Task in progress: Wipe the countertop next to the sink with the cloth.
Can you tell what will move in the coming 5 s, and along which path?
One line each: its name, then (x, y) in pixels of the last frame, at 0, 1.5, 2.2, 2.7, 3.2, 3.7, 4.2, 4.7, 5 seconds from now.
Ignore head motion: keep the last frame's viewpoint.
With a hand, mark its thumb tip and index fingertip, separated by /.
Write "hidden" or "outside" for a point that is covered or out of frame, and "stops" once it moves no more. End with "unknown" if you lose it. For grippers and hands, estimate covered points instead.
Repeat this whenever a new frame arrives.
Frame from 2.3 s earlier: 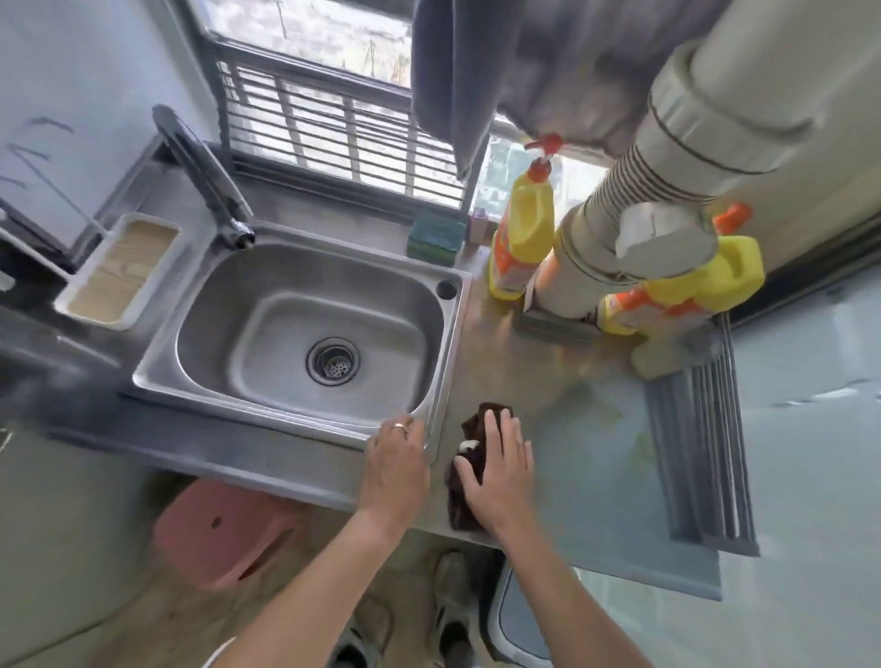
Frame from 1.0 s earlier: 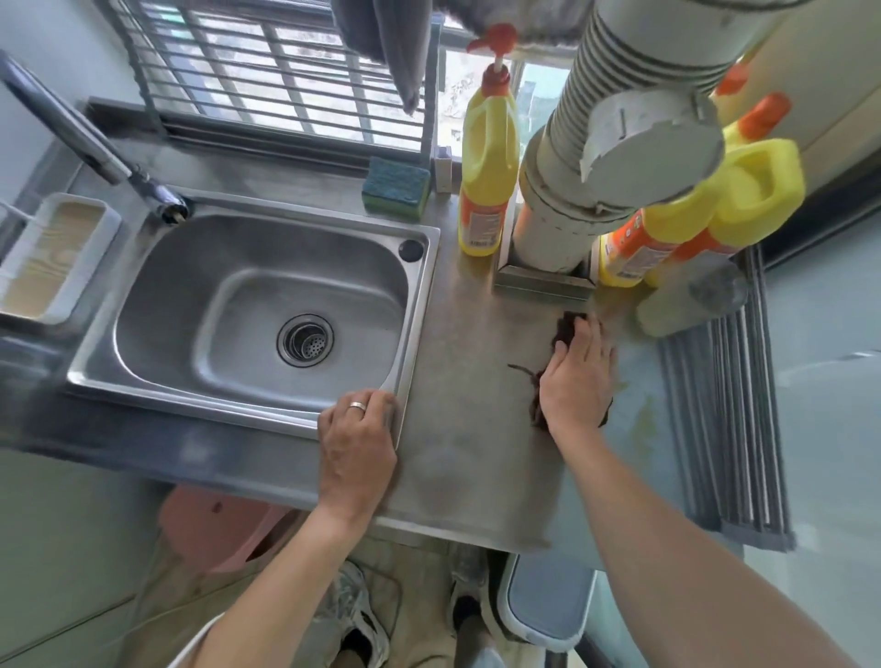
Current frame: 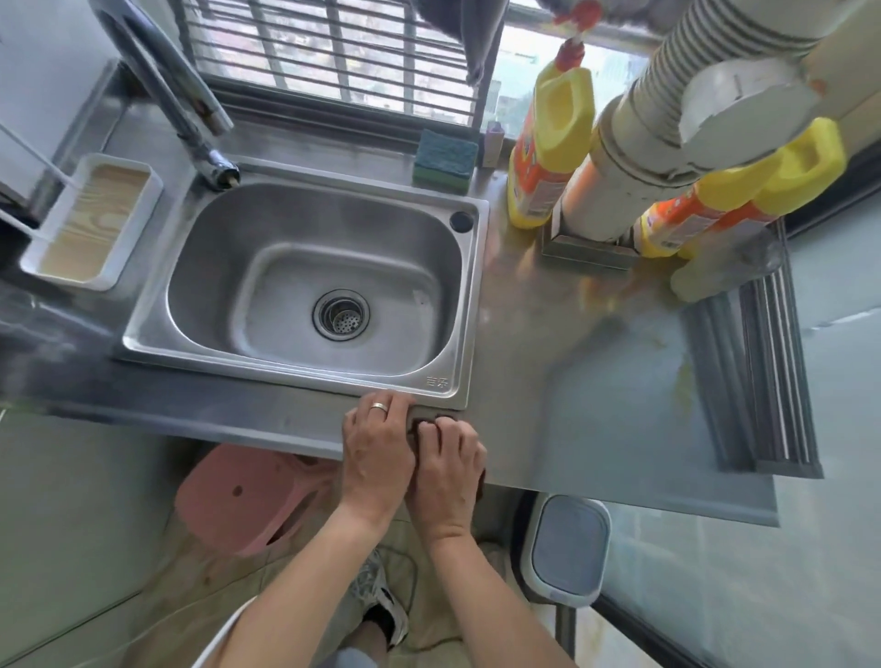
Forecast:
dark brown cloth: (447, 455) (591, 379) (619, 323) (524, 331) (601, 350) (612, 398) (483, 416) (662, 462) (671, 458)
left hand: (405, 422)/(411, 405) (564, 419)/(571, 397) (560, 430)/(570, 396) (494, 407)/(502, 376) (492, 428)/(491, 382) (453, 451)/(456, 403) (447, 459)/(452, 425) (506, 479)/(507, 444) (496, 474)/(504, 443)
right hand: (418, 447)/(427, 436) (583, 365)/(574, 339) (617, 303)/(635, 276) (512, 337)/(502, 305) (599, 341)/(598, 311) (607, 399)/(610, 371) (472, 432)/(468, 395) (671, 469)/(668, 432) (662, 455)/(678, 429)

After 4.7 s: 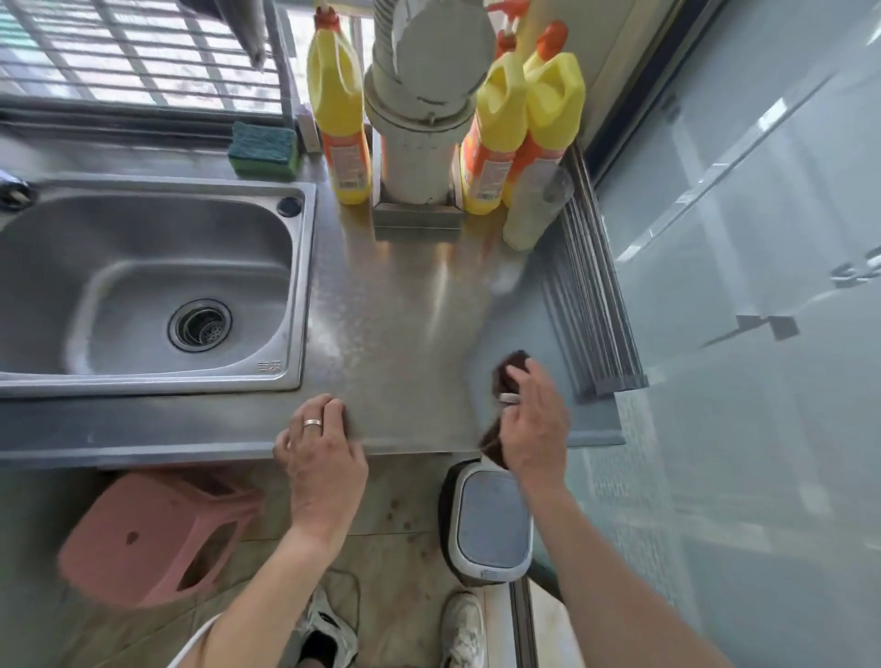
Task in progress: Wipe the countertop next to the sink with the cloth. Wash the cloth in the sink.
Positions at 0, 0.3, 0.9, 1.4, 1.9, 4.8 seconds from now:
dark brown cloth: (511, 405) (519, 399) (290, 348) (280, 400) (312, 285) (131, 278)
left hand: (350, 451)/(346, 414) (337, 446)/(340, 413) (125, 429)/(124, 390) (233, 394)/(241, 384) (192, 389)/(196, 353) (1, 173)/(33, 211)
right hand: (519, 410)/(513, 375) (511, 399)/(521, 370) (295, 324)/(293, 304) (268, 369)/(268, 371) (302, 260)/(292, 253) (139, 235)/(125, 241)

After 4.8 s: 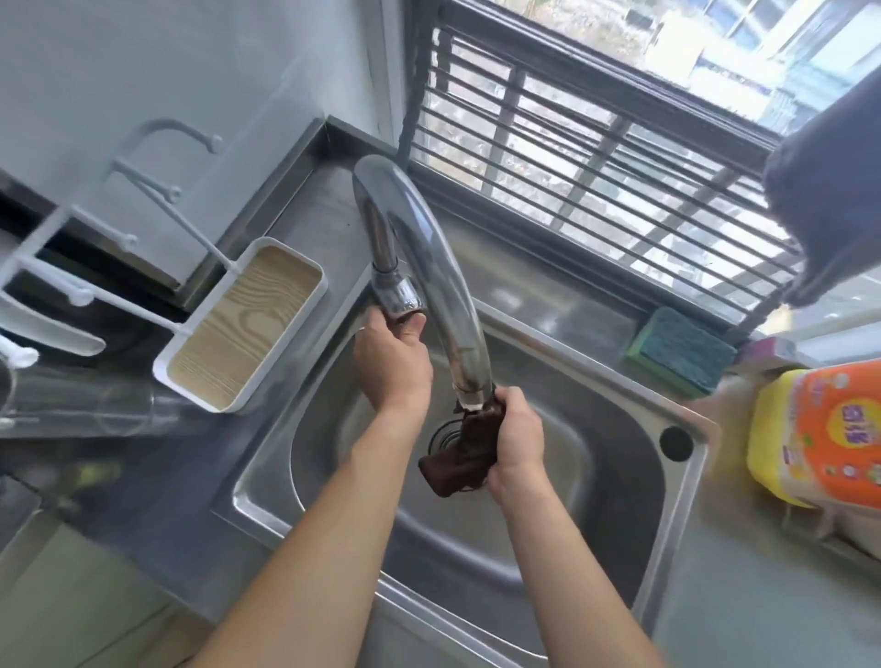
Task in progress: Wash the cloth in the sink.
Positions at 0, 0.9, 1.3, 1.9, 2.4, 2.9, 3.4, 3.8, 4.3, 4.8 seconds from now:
dark brown cloth: (465, 449) (464, 477) (441, 447) (460, 434) (465, 441) (463, 443) (461, 437) (456, 456) (442, 431) (435, 429)
left hand: (417, 305)/(402, 319) (474, 465)/(472, 463) (418, 437)/(439, 444) (407, 418)/(418, 412) (445, 419)/(461, 425) (430, 410)/(451, 427) (449, 440)/(461, 402) (452, 407)/(466, 429) (417, 388)/(452, 402) (417, 382)/(423, 398)
right hand: (491, 394)/(475, 396) (460, 426)/(481, 411) (447, 453)/(445, 449) (519, 420)/(515, 437) (484, 408)/(477, 411) (496, 406)/(481, 421) (473, 418)/(454, 420) (469, 446)/(467, 413) (454, 422)/(459, 410) (447, 414)/(450, 437)

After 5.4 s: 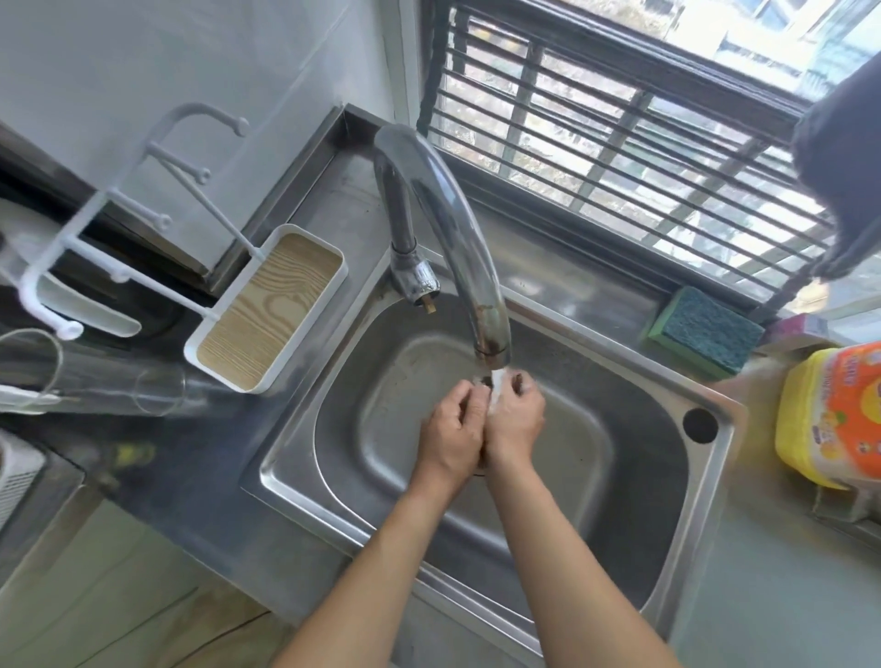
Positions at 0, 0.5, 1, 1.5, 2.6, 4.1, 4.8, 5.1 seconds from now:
dark brown cloth: (483, 420) (484, 397) (488, 416) (477, 427) (462, 420) (470, 399) (468, 418) (446, 412)
left hand: (483, 390)/(483, 405) (470, 384)/(462, 376) (488, 388)/(486, 412) (466, 377)/(481, 413) (444, 361)/(463, 390) (450, 406)/(451, 388) (468, 393)/(462, 388) (431, 376)/(443, 395)
right hand: (504, 373)/(496, 396) (518, 354)/(509, 374) (499, 363)/(497, 386) (493, 366)/(494, 396) (467, 374)/(472, 419) (506, 393)/(496, 375) (472, 394)/(488, 405) (447, 395)/(465, 421)

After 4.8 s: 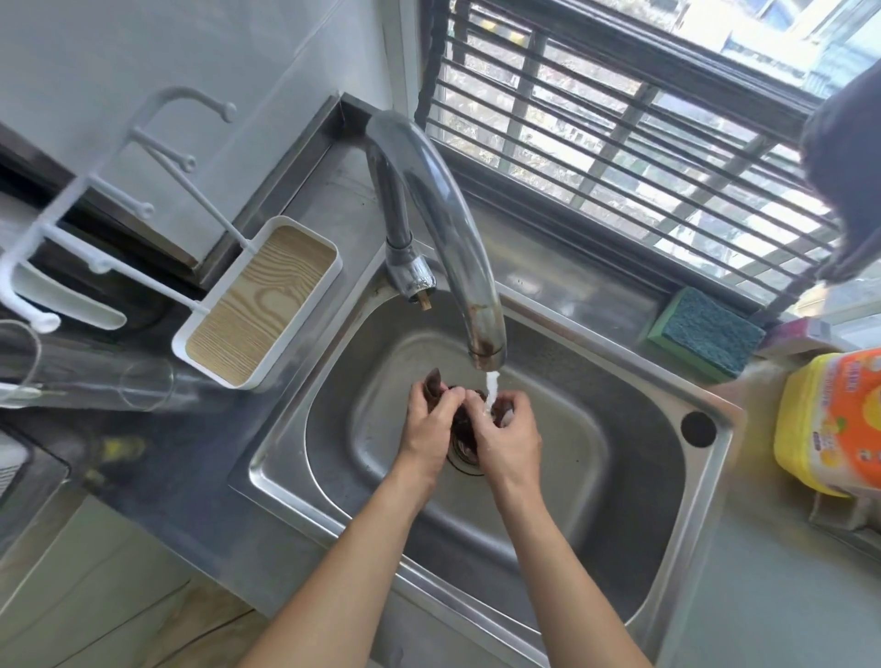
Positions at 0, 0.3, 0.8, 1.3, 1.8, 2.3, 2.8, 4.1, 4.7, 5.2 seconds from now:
dark brown cloth: (464, 417) (442, 412) (450, 414) (470, 417) (479, 429) (490, 410) (466, 408) (481, 426) (455, 412) (471, 436)
left hand: (464, 392)/(459, 387) (428, 374)/(439, 393) (449, 367)/(463, 392) (448, 381)/(439, 378) (474, 371)/(480, 415) (472, 362)/(485, 377) (452, 373)/(442, 384) (472, 389)/(485, 417) (435, 380)/(427, 386) (464, 393)/(466, 415)
right hand: (468, 393)/(484, 405) (443, 394)/(461, 421) (468, 381)/(472, 418) (513, 389)/(504, 418) (495, 363)/(480, 393) (512, 372)/(507, 383) (461, 410)/(482, 399) (510, 361)/(493, 387) (465, 400)/(477, 398) (489, 381)/(479, 409)

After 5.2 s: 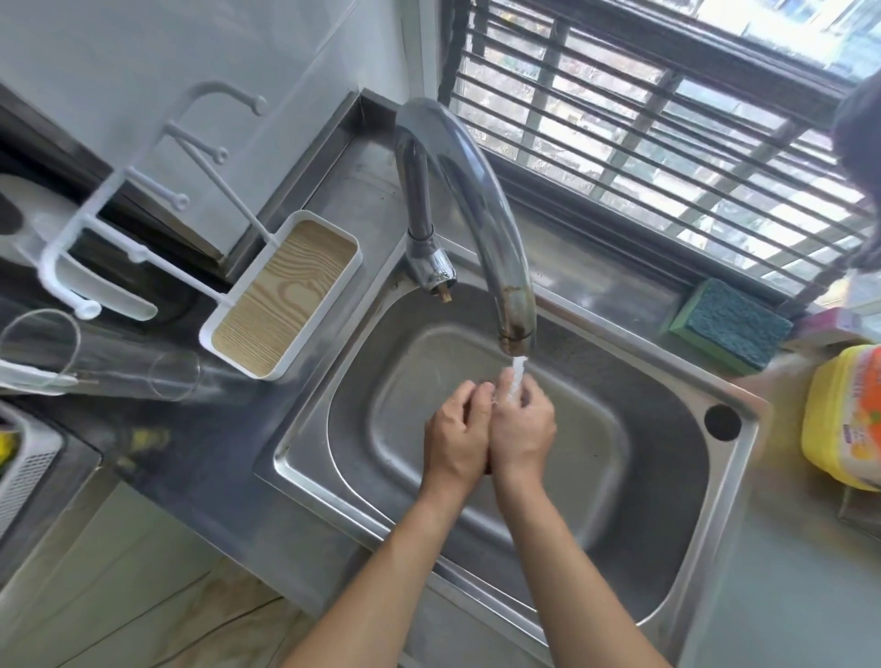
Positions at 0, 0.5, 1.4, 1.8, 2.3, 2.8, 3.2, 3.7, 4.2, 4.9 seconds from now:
dark brown cloth: (491, 427) (502, 429) (472, 405) (460, 417) (488, 427) (481, 408) (482, 414) (470, 416) (492, 431) (478, 416)
left hand: (485, 384)/(486, 406) (503, 387)/(502, 422) (447, 382)/(468, 397) (459, 384)/(463, 412) (491, 389)/(493, 417) (474, 401)/(471, 384) (458, 377)/(469, 388) (442, 336)/(465, 383) (511, 392)/(493, 401) (452, 363)/(462, 414)
right hand: (509, 373)/(499, 401) (521, 364)/(510, 392) (468, 386)/(470, 410) (477, 393)/(479, 427) (508, 368)/(502, 399) (486, 404)/(485, 389) (509, 396)/(507, 410) (484, 408)/(491, 437) (498, 372)/(488, 401) (492, 382)/(488, 415)

